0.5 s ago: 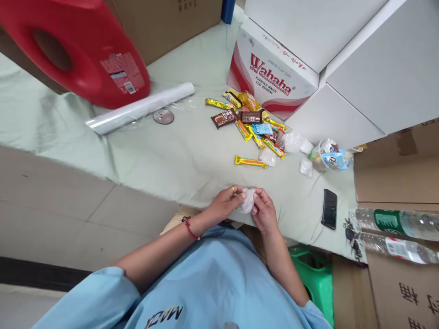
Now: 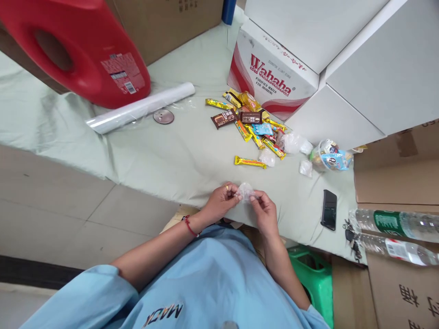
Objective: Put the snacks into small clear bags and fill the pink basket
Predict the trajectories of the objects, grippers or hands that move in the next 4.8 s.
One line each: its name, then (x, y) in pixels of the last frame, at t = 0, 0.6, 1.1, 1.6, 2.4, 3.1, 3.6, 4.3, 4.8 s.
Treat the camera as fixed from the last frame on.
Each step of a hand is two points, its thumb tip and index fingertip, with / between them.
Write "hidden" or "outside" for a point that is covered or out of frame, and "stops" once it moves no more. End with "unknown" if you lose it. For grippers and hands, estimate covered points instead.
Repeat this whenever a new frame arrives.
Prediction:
clear plastic wrap sheet: (245, 193) (249, 200) (246, 194) (247, 185) (249, 186) (256, 189) (238, 176) (231, 184) (236, 189)
left hand: (244, 197)/(239, 197) (239, 191)/(232, 192) (238, 188)/(234, 194) (234, 185)/(229, 188) (237, 192)/(229, 188) (246, 197)/(243, 203) (208, 161)/(205, 162) (230, 186)/(223, 189) (234, 195)/(228, 199)
right hand: (251, 197)/(250, 195) (268, 198)/(265, 196) (262, 207)/(254, 207) (278, 207)/(269, 207) (269, 199)/(269, 200) (266, 205)/(266, 207) (271, 206)/(270, 208) (241, 214)/(241, 200) (246, 191)/(251, 182)

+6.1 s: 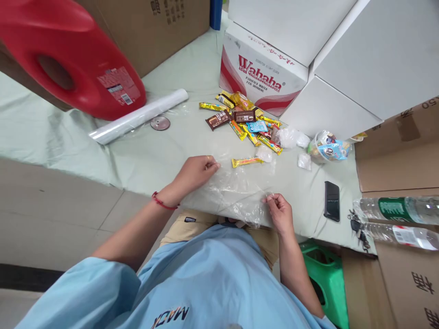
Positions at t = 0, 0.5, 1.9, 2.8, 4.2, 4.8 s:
clear plastic wrap sheet: (240, 187) (245, 182) (239, 186) (238, 187) (231, 190) (240, 186)
crumpled clear plastic wad: (265, 154) (265, 154) (265, 154) (265, 154) (265, 154) (304, 142)
left hand: (218, 166)/(214, 173) (211, 172)/(218, 164) (209, 188)/(211, 185) (203, 196)/(211, 185) (225, 177)/(226, 167) (225, 182)/(229, 167)
right hand: (268, 196)/(267, 199) (268, 191)/(267, 194) (216, 231)/(209, 225) (222, 201)/(226, 181) (245, 181)/(238, 175) (301, 143)/(302, 141)

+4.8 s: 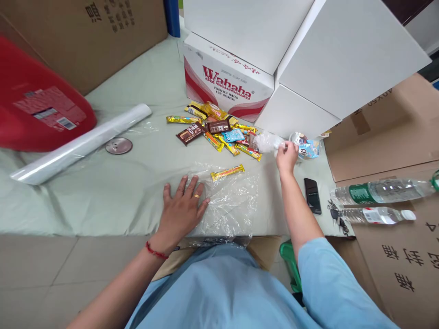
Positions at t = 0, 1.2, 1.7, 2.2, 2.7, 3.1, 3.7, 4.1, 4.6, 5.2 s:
yellow snack bar: (228, 172) (228, 172) (228, 172) (228, 172) (229, 169) (249, 153) (262, 133) stops
dark brown snack packet: (219, 126) (219, 126) (219, 126) (219, 126) (219, 126) (219, 126) (215, 127) (205, 116) (190, 134) (199, 133)
folded clear plastic wad: hidden (283, 162) (273, 155) stops
left hand: (207, 200)/(209, 183) (206, 198)/(206, 183) (208, 196)/(207, 179) (205, 192)/(206, 176) (199, 204)/(201, 186) (200, 203)/(201, 185) (199, 202)/(200, 185) stops
right hand: (278, 147)/(279, 144) (281, 158)/(282, 159) (244, 181)/(241, 169) (252, 171)/(248, 166) (238, 170)/(232, 165) (252, 163)/(252, 155) (224, 132)/(218, 122) (215, 120)/(210, 115) (198, 141)/(189, 131) (196, 146)/(199, 142)

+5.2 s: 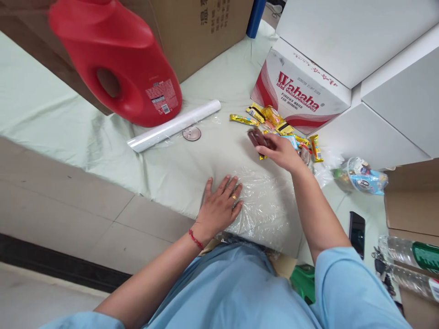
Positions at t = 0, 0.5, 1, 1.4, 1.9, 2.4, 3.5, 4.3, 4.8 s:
dark brown snack packet: (264, 139) (269, 197) (261, 211) (257, 207) (285, 206) (254, 201) (258, 205) stops
brown snack packet: (257, 140) (260, 215) (256, 212) (256, 209) (284, 208) (253, 202) (256, 207) stops
left hand: (241, 201)/(244, 186) (242, 201)/(245, 186) (241, 201)/(246, 185) (241, 201)/(245, 185) (243, 202)/(244, 183) (241, 200)/(245, 183) (221, 196)/(225, 180) (231, 190)/(222, 190) (229, 179)/(225, 181)
right hand: (257, 150)/(257, 145) (266, 206)/(268, 209) (255, 224)/(264, 207) (254, 218)/(261, 206) (282, 215)/(285, 206) (254, 210)/(255, 192) (270, 251)/(276, 228) (291, 210)/(285, 206) (264, 220)/(255, 210)

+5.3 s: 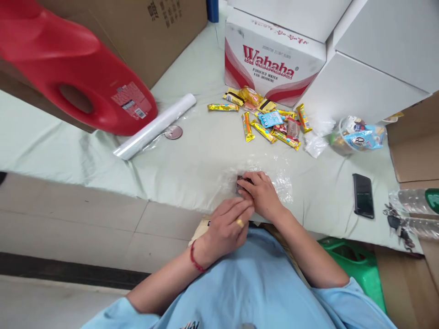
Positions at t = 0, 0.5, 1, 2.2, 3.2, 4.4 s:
clear plastic wrap sheet: (259, 181) (252, 182) (251, 184) (247, 185) (257, 187) (241, 180)
dark brown snack packet: (245, 183) (254, 186) (255, 187) (246, 185) (256, 186) (242, 180)
brown snack packet: (244, 185) (254, 188) (255, 189) (246, 186) (256, 188) (241, 182)
left hand: (242, 214)/(256, 207) (243, 195)/(253, 184) (242, 195)/(253, 184) (222, 177)/(219, 168) (253, 209)/(264, 192) (239, 222)/(253, 214)
right hand: (241, 190)/(235, 184) (257, 165)/(254, 153) (255, 172)/(254, 173) (249, 201)/(242, 188) (274, 187)/(272, 181) (233, 187)/(243, 178)

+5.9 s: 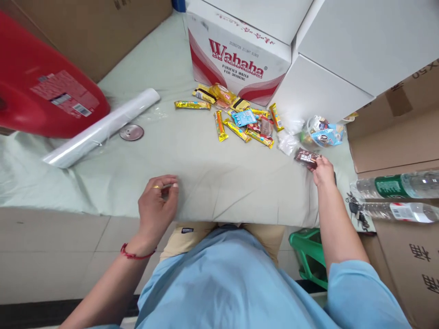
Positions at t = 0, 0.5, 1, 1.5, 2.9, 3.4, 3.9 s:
folded clear plastic wad: (288, 144) (284, 142) (262, 167) (233, 188) (243, 199) (244, 200) (240, 184)
left hand: (175, 184)/(178, 183) (186, 186)/(190, 185) (191, 188)/(195, 187) (235, 190)/(234, 193) (231, 188)/(235, 196) (240, 201)/(236, 205) (230, 201)/(227, 205)
right hand: (317, 155)/(314, 155) (286, 147)/(285, 145) (270, 169)/(271, 170) (238, 196)/(233, 196) (260, 200)/(259, 205) (260, 202)/(261, 208) (268, 193)/(267, 190)

